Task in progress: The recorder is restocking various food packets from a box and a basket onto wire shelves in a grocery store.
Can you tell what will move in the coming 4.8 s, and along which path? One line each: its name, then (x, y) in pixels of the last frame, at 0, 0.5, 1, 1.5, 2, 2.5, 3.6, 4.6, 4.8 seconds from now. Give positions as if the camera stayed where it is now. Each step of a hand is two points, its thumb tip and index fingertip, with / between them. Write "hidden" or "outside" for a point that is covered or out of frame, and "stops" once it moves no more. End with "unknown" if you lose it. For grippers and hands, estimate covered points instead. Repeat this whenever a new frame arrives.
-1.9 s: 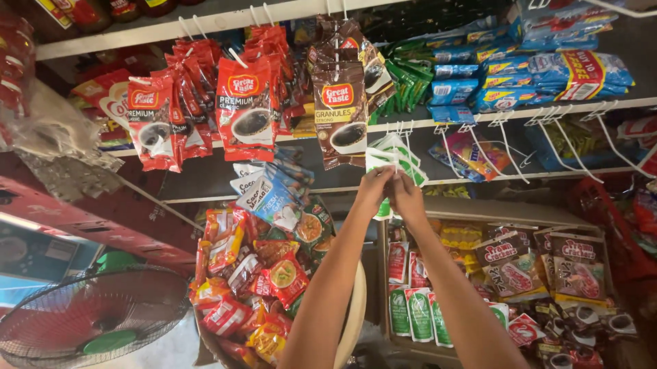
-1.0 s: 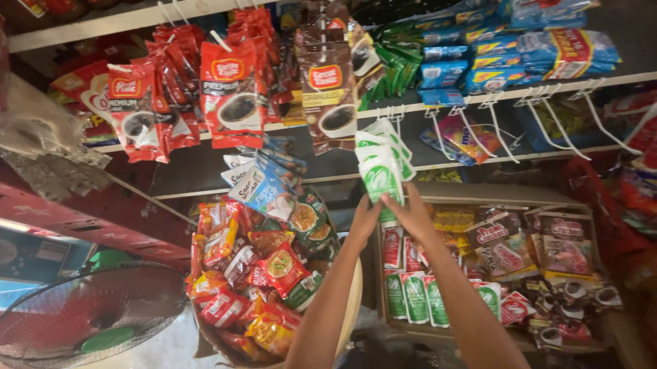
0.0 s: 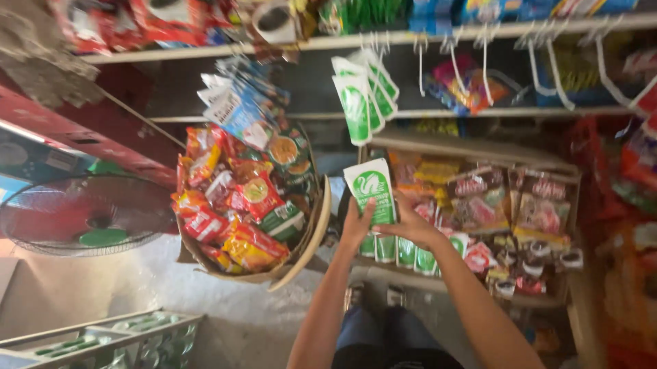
green and white Silver Swan vinegar pouch: (372, 193) (398, 244) (377, 229) stops
green and white Silver Swan vinegar pouch: (354, 109) (354, 109) (354, 109) (354, 109) (364, 93) (366, 113) (388, 209) (405, 240) (403, 239)
left hand: (373, 199)/(368, 191) (400, 262)/(394, 251) (378, 277)/(381, 258) (384, 193)/(374, 179) (368, 132)/(347, 109) (367, 155)/(359, 136) (395, 230)/(392, 217) (391, 281)/(394, 258) (396, 281)/(392, 254)
right hand: (376, 228)/(380, 192) (397, 268)/(409, 245) (378, 280)/(376, 268) (387, 191)/(396, 173) (373, 134)/(391, 108) (374, 141)/(386, 130) (383, 244)/(394, 206) (395, 279)/(396, 259) (397, 276)/(396, 255)

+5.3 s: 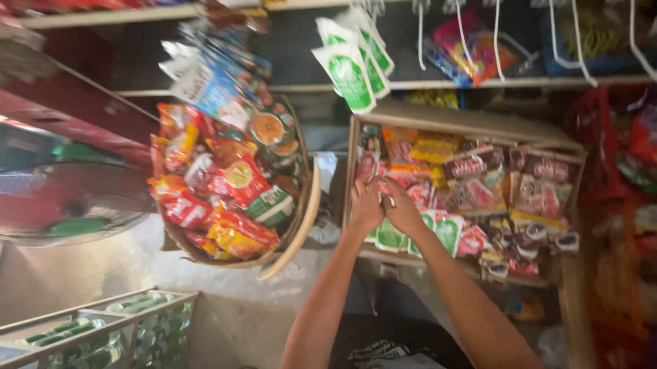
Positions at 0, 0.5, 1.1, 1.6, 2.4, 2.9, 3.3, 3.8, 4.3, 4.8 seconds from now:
green and white Silver Swan vinegar pouch: (348, 78) (335, 63) (333, 59) (328, 83) (331, 117) (399, 182) (414, 210) (409, 219) (411, 209) (411, 209)
green and white Silver Swan vinegar pouch: hidden hidden hidden (339, 48) (339, 48) (339, 48) (339, 48) (339, 48) (339, 48) (346, 35)
left hand: (384, 198)/(378, 176) (347, 108)/(331, 65) (340, 91)/(321, 66) (333, 99)/(329, 96) (342, 142)/(326, 134) (392, 199)/(385, 183) (408, 229)/(399, 211) (393, 259)/(404, 242) (391, 208)/(386, 190) (355, 71)/(353, 45)
right hand: (384, 197)/(382, 176) (364, 102)/(366, 77) (348, 83)/(352, 80) (346, 105)/(348, 98) (349, 149)/(365, 119) (389, 210)/(410, 189) (405, 234)/(425, 215) (412, 262)/(403, 241) (403, 214)/(402, 196) (364, 94)/(376, 66)

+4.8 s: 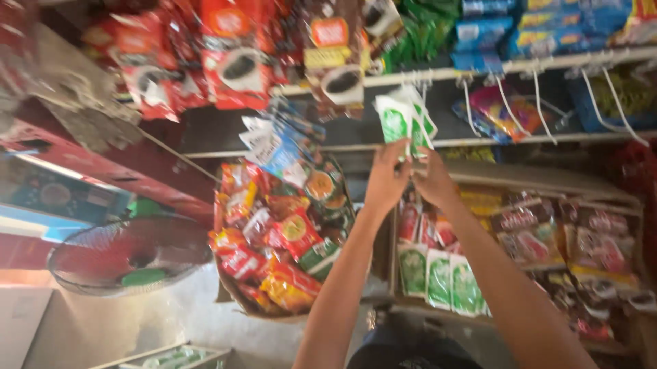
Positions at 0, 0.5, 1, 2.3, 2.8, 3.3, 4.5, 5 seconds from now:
green and white Silver Swan vinegar pouch: (395, 125) (395, 133) (389, 167) (494, 282) (487, 273) (495, 270) (489, 276) (489, 276)
green and white Silver Swan vinegar pouch: hidden hidden (401, 128) (401, 128) (401, 128) (401, 128) (388, 108) (392, 128)
left hand: (409, 160)/(408, 140) (410, 169)/(403, 134) (404, 185)/(375, 159) (498, 318)/(479, 269) (472, 323)/(475, 297) (472, 303)/(471, 281) (400, 140)/(400, 114) (391, 153)/(375, 131)
right hand: (411, 171)/(421, 147) (408, 130)/(411, 129) (401, 166)/(400, 169) (492, 301)/(494, 278) (497, 320)/(484, 292) (483, 297)/(478, 273) (408, 123)/(411, 103) (405, 132)/(408, 126)

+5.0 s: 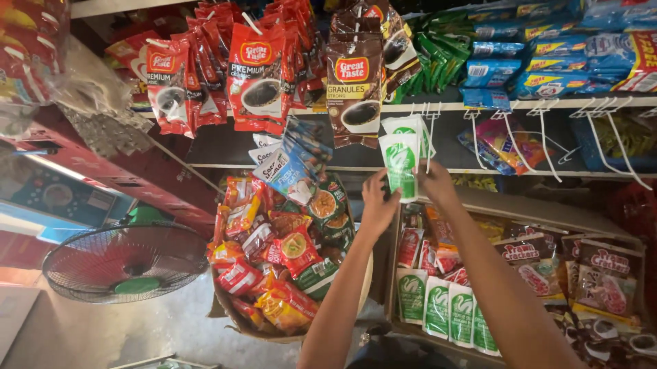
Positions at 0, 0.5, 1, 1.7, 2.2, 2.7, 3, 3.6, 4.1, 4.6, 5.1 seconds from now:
green and white Silver Swan vinegar pouch: (401, 167) (395, 204) (409, 238) (414, 291) stops
green and white Silver Swan vinegar pouch: (406, 128) (406, 128) (406, 128) (406, 128) (406, 128) (406, 128) (418, 145) (406, 153) (404, 198) (420, 227) (448, 287)
left hand: (400, 192)/(385, 169) (398, 206)/(388, 200) (403, 238)/(397, 232) (407, 310)/(400, 281) (406, 329)/(414, 311) (427, 249)/(426, 227) (422, 196)/(415, 171) (405, 186)/(381, 162) (414, 208)/(401, 198) (430, 239)/(408, 222) (442, 315)/(433, 300)
right hand: (413, 170)/(416, 165) (410, 208)/(407, 201) (410, 270)/(420, 233) (417, 322)/(432, 295) (420, 322)/(422, 298) (441, 245)/(439, 229) (433, 170)/(437, 149) (419, 152)/(423, 150) (420, 193)/(419, 192) (418, 245)/(432, 209) (440, 326)/(447, 301)

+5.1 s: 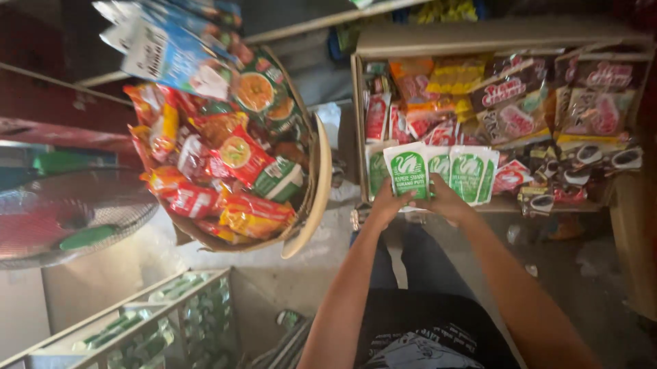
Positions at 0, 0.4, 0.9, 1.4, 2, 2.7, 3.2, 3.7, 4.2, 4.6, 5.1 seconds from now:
green and white Silver Swan vinegar pouch: (408, 174) (412, 172) (412, 174) (423, 160) stops
green and white Silver Swan vinegar pouch: outside outside outside outside outside outside (344, 4) (360, 32) (357, 54) (364, 78) (435, 158)
left hand: (414, 191)/(405, 178) (404, 200)/(393, 181) (404, 215)/(399, 203) (395, 160)/(393, 151) (352, 16)/outside (355, 30)/outside (367, 27)/outside (369, 44)/(364, 39) (368, 68)/(359, 47) (373, 90)/(356, 60) (435, 165)/(420, 145)
right hand: (412, 203)/(419, 175) (420, 199)/(432, 176) (420, 203)/(425, 191) (405, 161)/(407, 147) outside outside outside outside (373, 23)/(374, 23) (381, 50)/(380, 44) (437, 188)/(441, 146)

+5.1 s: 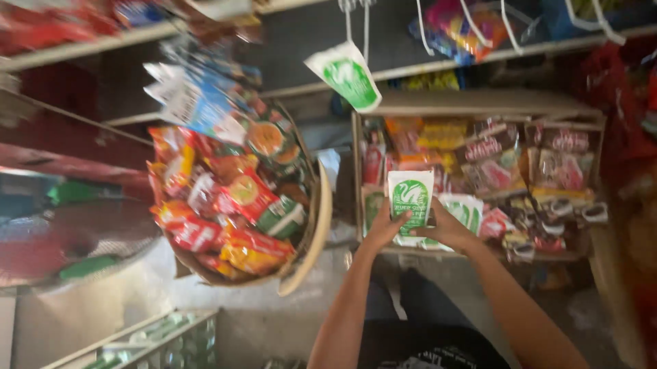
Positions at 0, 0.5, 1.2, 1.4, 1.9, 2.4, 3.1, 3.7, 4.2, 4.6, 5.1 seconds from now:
green and white Silver Swan vinegar pouch: (410, 206) (426, 217) (425, 216) (432, 213) stops
green and white Silver Swan vinegar pouch: (347, 77) (347, 77) (347, 77) (347, 77) (361, 69) (353, 96) (355, 115) (433, 192) (466, 224) (457, 222) (460, 220)
left hand: (411, 213)/(398, 195) (421, 235)/(408, 213) (422, 247)/(415, 223) (411, 220)/(404, 197) (366, 155)/(359, 131) (349, 130)/(327, 114) (347, 133)/(346, 125) (428, 203)/(419, 193) (439, 254)/(434, 251) (437, 247)/(433, 241) (441, 246)/(441, 237)
right hand: (412, 233)/(415, 197) (431, 241)/(445, 219) (417, 248)/(422, 224) (417, 220)/(415, 198) (364, 87)/(385, 50) (352, 113)/(359, 102) (356, 135)/(364, 118) (435, 215)/(435, 193) (465, 242)/(470, 226) (464, 245)/(473, 229) (462, 233)/(464, 217)

